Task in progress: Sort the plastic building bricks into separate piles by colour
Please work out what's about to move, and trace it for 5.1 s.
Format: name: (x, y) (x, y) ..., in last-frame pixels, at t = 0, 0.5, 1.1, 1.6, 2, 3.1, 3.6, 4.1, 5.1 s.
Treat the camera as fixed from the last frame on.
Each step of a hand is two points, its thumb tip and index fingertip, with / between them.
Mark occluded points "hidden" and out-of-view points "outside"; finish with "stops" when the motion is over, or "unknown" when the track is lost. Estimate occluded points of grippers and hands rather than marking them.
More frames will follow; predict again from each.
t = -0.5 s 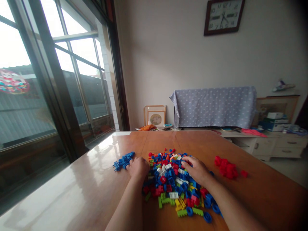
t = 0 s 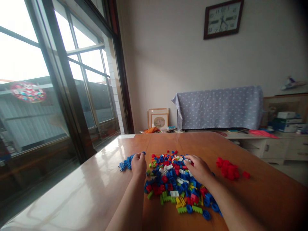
small blue brick: (143, 153) (133, 159) (119, 166) hidden hidden hidden hidden hidden hidden
right hand: (186, 160)/(184, 158) (187, 160)/(185, 157) (187, 160)/(185, 159) (176, 183)/(172, 164) (176, 175)/(173, 166) (183, 163)/(180, 161) stops

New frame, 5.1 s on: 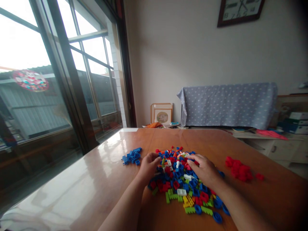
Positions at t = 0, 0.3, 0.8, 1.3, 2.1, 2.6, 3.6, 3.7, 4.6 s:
small blue brick: (160, 156) (139, 151) hidden hidden hidden hidden hidden hidden hidden
left hand: (161, 159)/(160, 158) (139, 151)/(141, 152) (142, 151)/(143, 152) (161, 168)/(162, 165) (143, 151)/(144, 153) unknown
right hand: (190, 161)/(186, 158) (190, 161)/(187, 158) (190, 160)/(187, 158) (191, 160)/(188, 159) (191, 160)/(188, 159) (191, 160)/(188, 159) (192, 159)/(188, 157) (192, 159)/(187, 157) (220, 155)/(221, 153)

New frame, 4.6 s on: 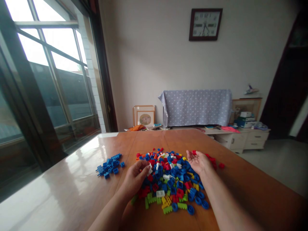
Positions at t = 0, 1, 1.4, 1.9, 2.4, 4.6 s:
left hand: (151, 167)/(151, 168) (141, 161)/(141, 162) (144, 162)/(143, 165) stops
right hand: (194, 152)/(194, 151) (198, 151)/(196, 151) (181, 153)/(181, 152) (175, 163)/(174, 165) (177, 163)/(178, 164) (173, 167)/(173, 168)

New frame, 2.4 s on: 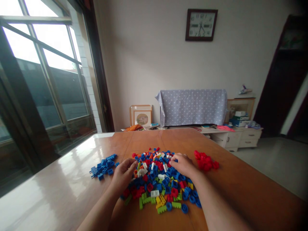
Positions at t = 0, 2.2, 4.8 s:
right hand: (172, 162)/(173, 163) (168, 166)/(169, 167) (192, 151)/(193, 148)

